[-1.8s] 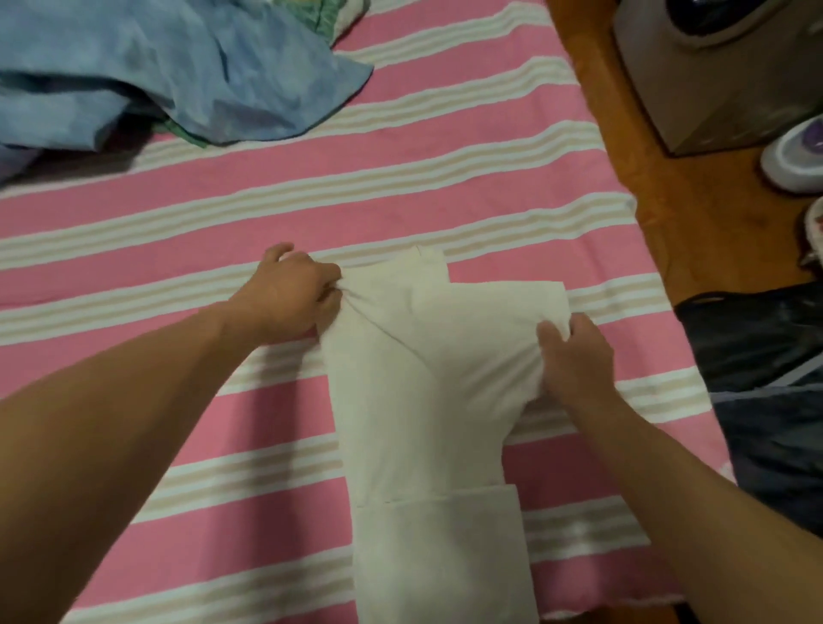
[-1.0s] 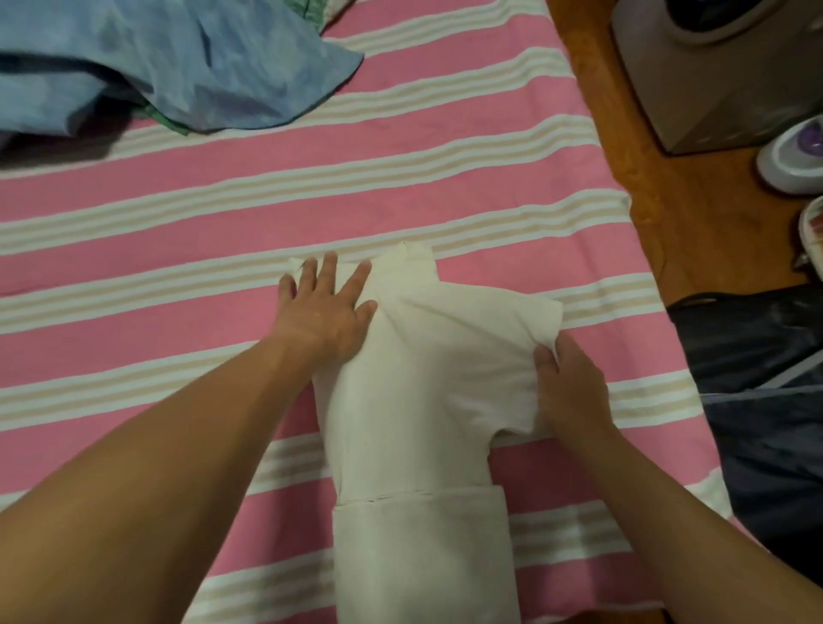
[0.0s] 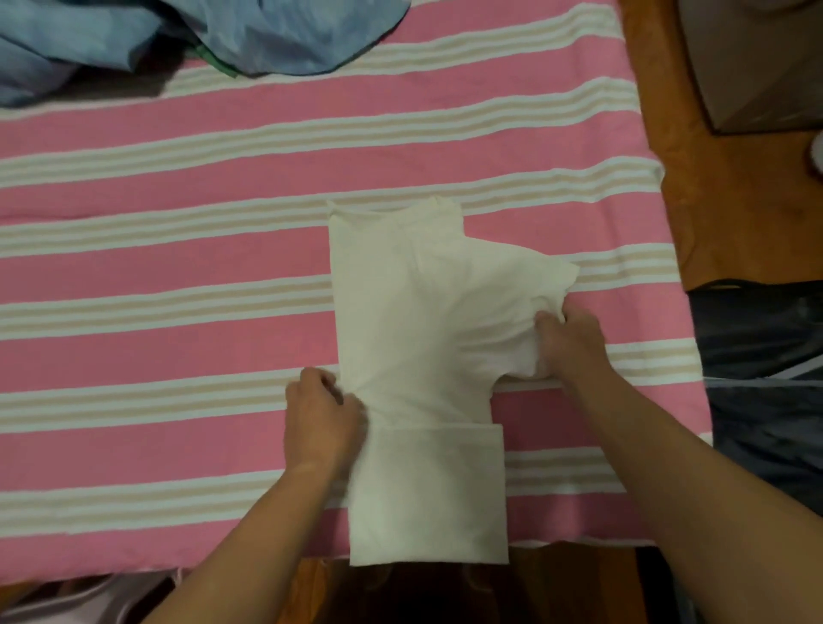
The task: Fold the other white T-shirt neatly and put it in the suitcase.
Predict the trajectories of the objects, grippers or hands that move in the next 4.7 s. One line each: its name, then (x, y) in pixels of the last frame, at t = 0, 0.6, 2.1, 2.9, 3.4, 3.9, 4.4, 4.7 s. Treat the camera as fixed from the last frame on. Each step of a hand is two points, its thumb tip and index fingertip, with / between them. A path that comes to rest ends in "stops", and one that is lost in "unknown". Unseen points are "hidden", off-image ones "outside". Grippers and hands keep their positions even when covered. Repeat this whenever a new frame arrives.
white T-shirt: (414, 380) (410, 382) (412, 366) (414, 362) stops
left hand: (343, 396)/(339, 389) (360, 300)/(375, 307) (349, 235)/(342, 199) (355, 243)/(330, 253) (370, 220)/(374, 186) (397, 230)/(383, 223) (393, 208)/(394, 219) (361, 203)/(338, 198)
right hand: (543, 311)/(537, 307) (450, 270)/(430, 245) (435, 239)/(445, 222) (426, 222)/(438, 210) (445, 226)/(424, 209) (435, 221)/(437, 215) (432, 213)/(438, 208) (410, 232)/(433, 194)

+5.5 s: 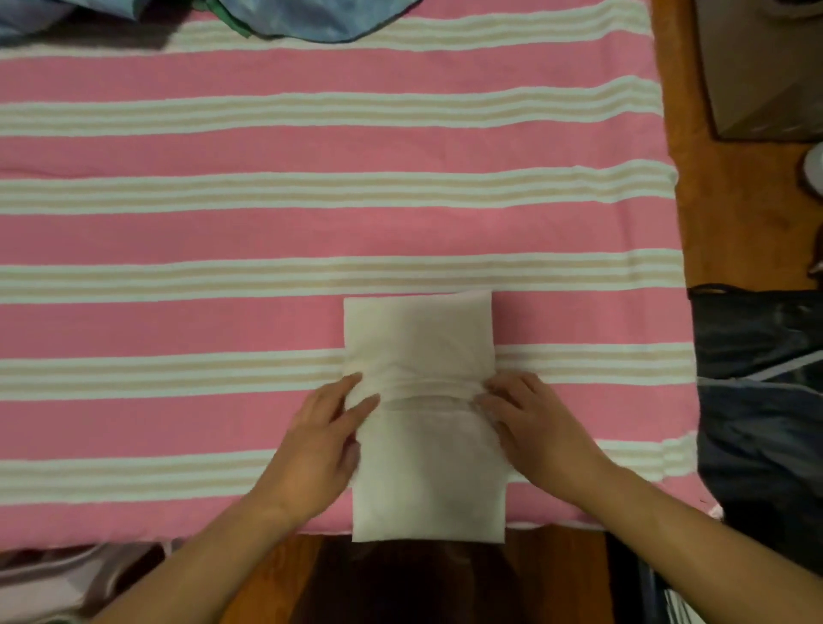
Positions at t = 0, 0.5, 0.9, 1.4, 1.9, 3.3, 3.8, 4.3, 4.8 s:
white T-shirt: (424, 414) (424, 431) (423, 424) (434, 479) (459, 424) outside outside outside outside
left hand: (355, 442)/(375, 393) (363, 507)/(369, 523) (395, 568)/(398, 511) (373, 513)/(388, 506) (437, 412)/(438, 365) outside outside (710, 614)/(719, 600) (720, 622)/(743, 608)
right hand: (491, 417)/(481, 399) (488, 443)/(486, 448) (451, 542)/(443, 484) (495, 502)/(470, 491) (491, 351)/(497, 326) outside outside outside outside

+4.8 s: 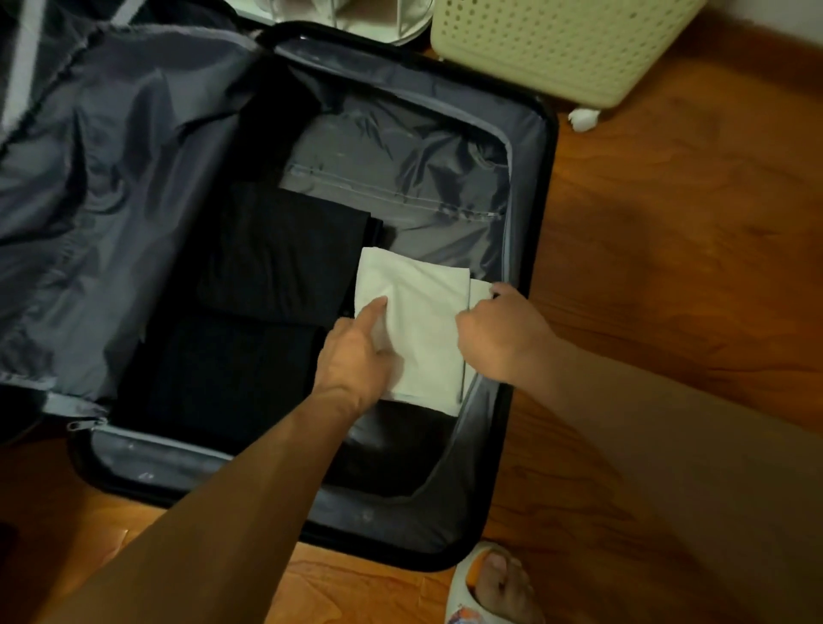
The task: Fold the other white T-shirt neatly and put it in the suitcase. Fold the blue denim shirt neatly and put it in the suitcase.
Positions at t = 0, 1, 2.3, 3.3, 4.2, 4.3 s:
left hand: (384, 350)/(381, 299) (376, 357)/(406, 307) unknown
right hand: (487, 332)/(488, 345) (444, 326)/(439, 290) unknown

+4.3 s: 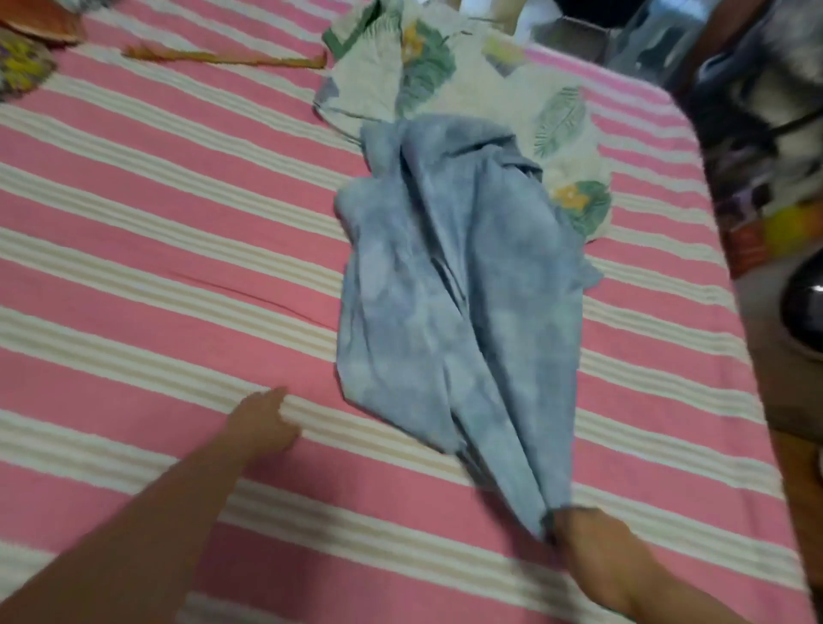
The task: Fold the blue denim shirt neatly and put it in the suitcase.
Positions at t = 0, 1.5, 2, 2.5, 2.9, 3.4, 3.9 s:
blue denim shirt: (465, 296) outside outside outside outside outside outside
left hand: (299, 427)/(277, 386) outside unknown
right hand: (552, 525)/(546, 533) outside unknown

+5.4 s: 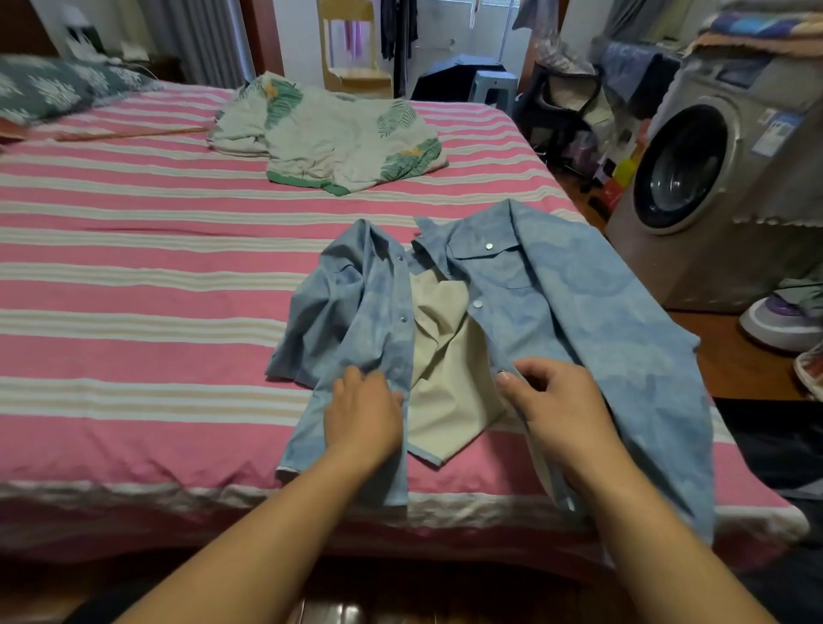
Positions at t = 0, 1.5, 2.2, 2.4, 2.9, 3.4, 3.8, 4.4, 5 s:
blue denim shirt: (489, 354) (482, 379) (484, 382) stops
left hand: (396, 384)/(375, 386) (437, 445)/(456, 447) (437, 404)/(406, 404) (429, 401)/(415, 409) (463, 390)/(452, 412) (441, 389)/(462, 400) (446, 396)/(458, 405) (436, 402)/(457, 394) (439, 399)/(449, 402)
right hand: (498, 369)/(505, 396) (442, 443)/(443, 445) (454, 409)/(470, 393) (488, 392)/(487, 375) (458, 373)/(452, 381) (451, 369)/(456, 386) (447, 393)/(446, 391) (459, 393)/(455, 395) (444, 400)/(446, 404)

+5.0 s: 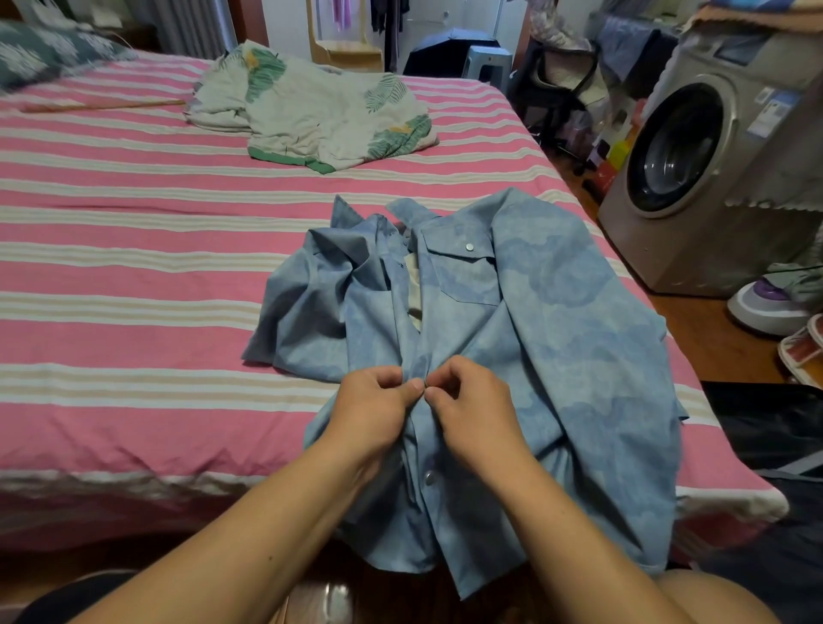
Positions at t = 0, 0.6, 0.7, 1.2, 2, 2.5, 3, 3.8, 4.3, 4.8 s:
blue denim shirt: (465, 371) (462, 376) (464, 375) (465, 372) (465, 368) (462, 366) (461, 367) (461, 367) (461, 393) (462, 390)
left hand: (421, 384)/(432, 387) (422, 377)/(400, 408) (397, 315)/(388, 343) (424, 288)/(398, 310) (398, 323)/(395, 335) (415, 331)/(417, 339) (414, 330)/(406, 353) (375, 308)/(357, 257) (290, 309)/(282, 292) (365, 340)/(360, 328)
right hand: (427, 385)/(428, 389) (427, 316)/(438, 298) (405, 323)/(428, 311) (458, 317)/(443, 315) (484, 306)/(496, 317) (438, 307)/(442, 327) (425, 338)/(432, 347) (460, 272)/(450, 243) (574, 313)/(571, 310) (479, 349)/(505, 349)

